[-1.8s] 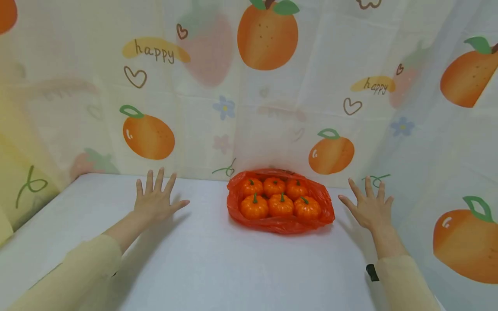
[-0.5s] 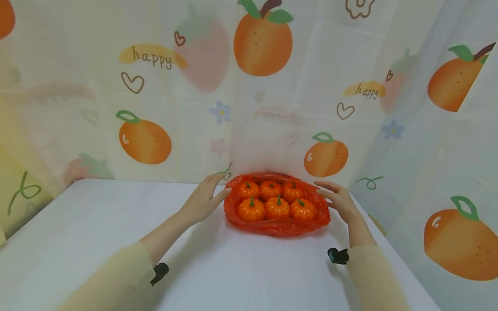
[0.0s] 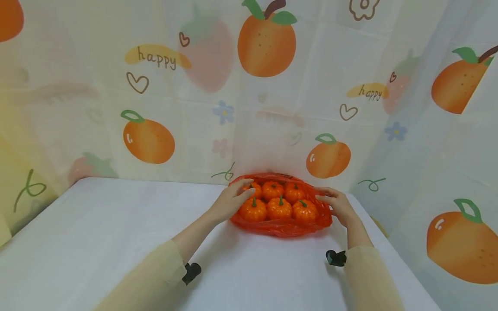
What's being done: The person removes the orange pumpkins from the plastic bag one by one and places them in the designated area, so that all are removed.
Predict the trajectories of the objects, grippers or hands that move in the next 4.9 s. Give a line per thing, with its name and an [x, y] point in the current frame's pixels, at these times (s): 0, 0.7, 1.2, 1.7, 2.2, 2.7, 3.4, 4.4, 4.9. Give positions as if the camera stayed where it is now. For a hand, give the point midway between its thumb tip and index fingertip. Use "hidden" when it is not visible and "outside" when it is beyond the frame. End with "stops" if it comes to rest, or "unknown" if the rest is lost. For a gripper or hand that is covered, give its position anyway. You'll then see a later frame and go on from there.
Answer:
small orange pumpkin: [253, 211] [253, 211] [255, 209] [255, 209] [255, 209] [255, 209] [255, 208] [229, 186] [211, 180]
left hand: [250, 185] [250, 196] [250, 204] [250, 205] [251, 205] [251, 205] [251, 204] [226, 183] [208, 175]
right hand: [310, 191] [313, 195] [314, 198] [313, 196] [313, 198] stops

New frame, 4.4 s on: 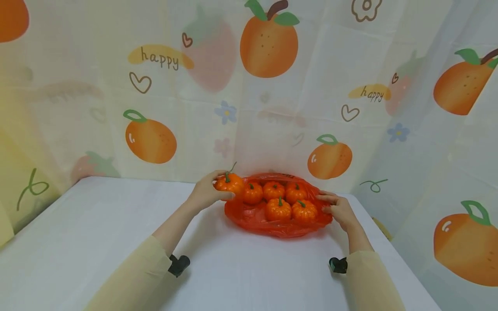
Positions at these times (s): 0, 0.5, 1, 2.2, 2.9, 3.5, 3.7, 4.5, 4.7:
small orange pumpkin: [230, 186] [213, 180] [203, 183] [198, 193] stops
left hand: [227, 183] [210, 175] [200, 177] [194, 188] [195, 189] [197, 184] [199, 180] [233, 178] [244, 182]

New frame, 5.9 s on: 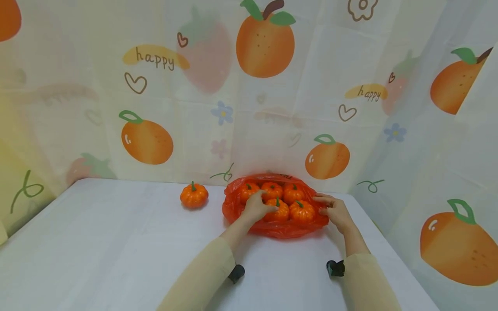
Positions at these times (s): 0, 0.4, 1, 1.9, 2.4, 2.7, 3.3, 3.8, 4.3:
small orange pumpkin: [276, 211] [276, 211] [276, 210] [277, 208] [272, 203] [269, 198] [257, 189] [239, 182] [217, 176]
left hand: [268, 199] [272, 201] [271, 206] [271, 206] [266, 201] [262, 196] [250, 187] [233, 180] [211, 173]

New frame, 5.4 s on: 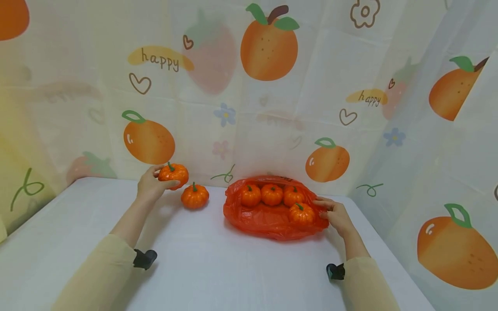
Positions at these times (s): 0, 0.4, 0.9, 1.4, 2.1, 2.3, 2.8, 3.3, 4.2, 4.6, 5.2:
small orange pumpkin: [174, 176] [165, 181] [162, 187] [162, 191] [162, 194] stops
left hand: [167, 173] [157, 178] [154, 184] [154, 188] [153, 191] [153, 192] [152, 190] [157, 181] [189, 172] [208, 172] [247, 186]

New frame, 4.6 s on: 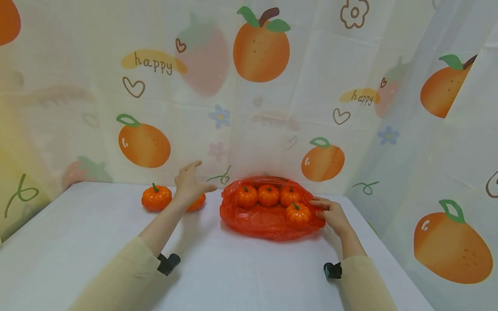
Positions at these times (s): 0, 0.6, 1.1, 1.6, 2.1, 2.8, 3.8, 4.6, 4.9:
left hand: [204, 174] [243, 187] [270, 193] [284, 200] [291, 204] [291, 209] [292, 211] [288, 209] [283, 205]

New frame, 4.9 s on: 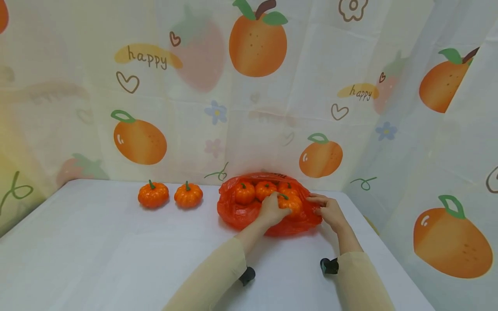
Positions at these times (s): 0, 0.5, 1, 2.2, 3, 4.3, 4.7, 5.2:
small orange pumpkin: [289, 205] [284, 198] [271, 189] [229, 169] [191, 164] [130, 167] [125, 174] [120, 182]
left hand: [281, 202] [275, 195] [263, 185] [220, 168] [183, 164] [120, 166] [113, 172] [108, 181]

